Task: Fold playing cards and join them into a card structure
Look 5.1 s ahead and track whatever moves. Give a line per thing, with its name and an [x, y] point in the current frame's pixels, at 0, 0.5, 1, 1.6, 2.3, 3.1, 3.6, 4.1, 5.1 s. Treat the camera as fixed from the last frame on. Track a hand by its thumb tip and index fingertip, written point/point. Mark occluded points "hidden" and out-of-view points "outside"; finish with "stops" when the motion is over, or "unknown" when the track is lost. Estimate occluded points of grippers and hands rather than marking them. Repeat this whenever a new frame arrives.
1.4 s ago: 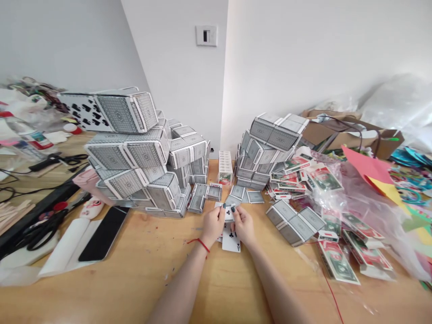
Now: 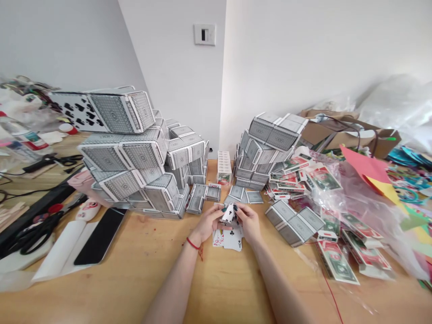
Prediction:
folded playing card piece: [229, 214] [230, 213] [235, 210] [231, 212] [231, 211] [231, 214] [231, 206] [230, 204] [228, 209]
left hand: [224, 212]/[226, 211] [224, 215]/[226, 214] [229, 218]/[225, 216] [229, 224]/[230, 223] [227, 223]/[227, 225] [229, 224]/[229, 229] [229, 214]/[229, 219] [227, 212]/[225, 214] [230, 225]/[226, 204]

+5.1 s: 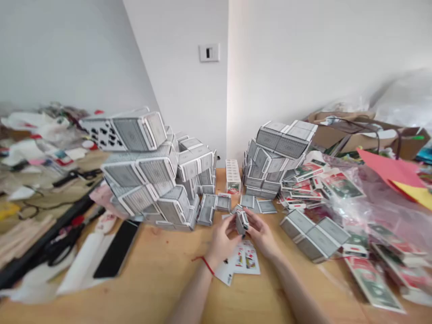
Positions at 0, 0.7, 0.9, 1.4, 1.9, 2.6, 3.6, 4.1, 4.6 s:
left hand: [245, 237]/[239, 215] [245, 236]/[240, 216] [245, 235]/[241, 216] [237, 233]/[239, 216] [235, 231]/[239, 215] [233, 232]/[238, 216] [235, 232]/[236, 218] [235, 232]/[238, 218] [233, 224]/[234, 220]
right hand: [249, 227]/[246, 209] [252, 232]/[246, 211] [253, 232]/[246, 212] [248, 223]/[240, 216] [247, 225]/[241, 219] [247, 227]/[242, 223] [246, 229]/[244, 227] [247, 226]/[245, 229] [248, 227]/[247, 223]

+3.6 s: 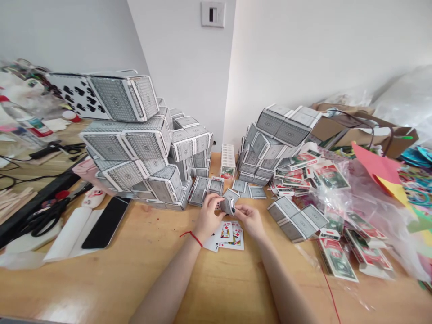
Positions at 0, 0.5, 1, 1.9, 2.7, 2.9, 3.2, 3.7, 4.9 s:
folded playing card piece: [227, 206] [228, 206] [229, 206] [230, 210] [230, 211] [229, 213] [230, 210] [240, 198] [248, 189]
ace of clubs playing card: [213, 239] [213, 239] [213, 239] [213, 239] [213, 239] [213, 239] [213, 239] [213, 239] [219, 206]
left hand: [223, 213]/[225, 201] [223, 213]/[227, 201] [221, 206]/[223, 202] [225, 209]/[227, 210] [225, 208]/[227, 209] [224, 209]/[226, 212] [225, 209]/[225, 213] [217, 204]/[222, 210] [212, 206]/[208, 207]
right hand: [234, 211]/[232, 210] [235, 209]/[232, 211] [235, 209]/[235, 206] [237, 211]/[236, 210] [237, 209]/[237, 209] [232, 212]/[231, 208] [235, 209]/[236, 213] [245, 203]/[242, 207] [239, 209]/[239, 211]

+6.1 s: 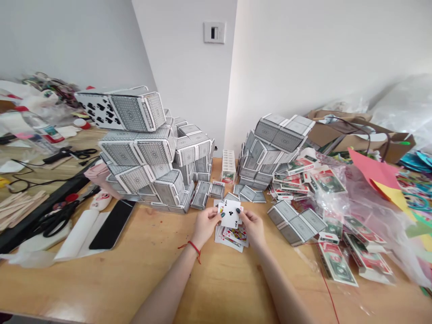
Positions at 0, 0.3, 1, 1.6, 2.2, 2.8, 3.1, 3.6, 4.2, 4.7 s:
right hand: [240, 211]/[237, 216] [239, 212]/[236, 216] [238, 213]/[235, 216] [237, 214]/[234, 216] [239, 214]/[237, 217] [236, 216]/[235, 221] [235, 217]/[239, 224] [231, 218]/[237, 225] [233, 216]/[229, 217] [233, 217]/[229, 216]

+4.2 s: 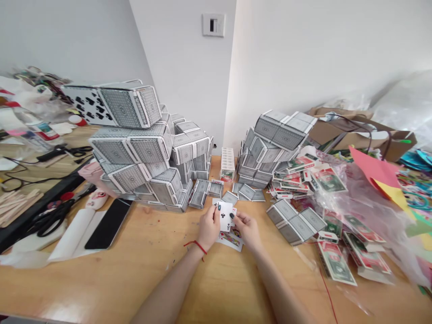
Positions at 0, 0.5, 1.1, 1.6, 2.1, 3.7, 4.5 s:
left hand: [218, 210]/[220, 217] [221, 216]/[224, 219] [228, 221]/[230, 225] [227, 218]/[230, 218] [222, 214]/[224, 219] [221, 208]/[225, 208] [221, 210]/[222, 211]
right hand: [232, 216]/[228, 216] [231, 217]/[227, 215] [240, 212]/[238, 225] [236, 217]/[234, 210] [237, 220]/[233, 215] [235, 215]/[235, 211] [234, 214]/[235, 215]

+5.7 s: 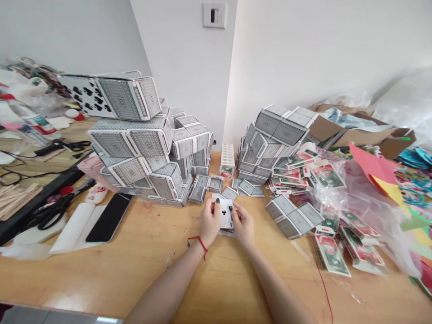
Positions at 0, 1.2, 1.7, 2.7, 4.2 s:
left hand: [218, 204]/[219, 206] [220, 209]/[224, 208] [220, 210]/[224, 212] [226, 209]/[230, 209] [221, 205]/[224, 201]
right hand: [232, 210]/[230, 203] [234, 211]/[233, 208] [236, 207]/[232, 210] [230, 212]/[227, 214] [232, 210]/[230, 209]

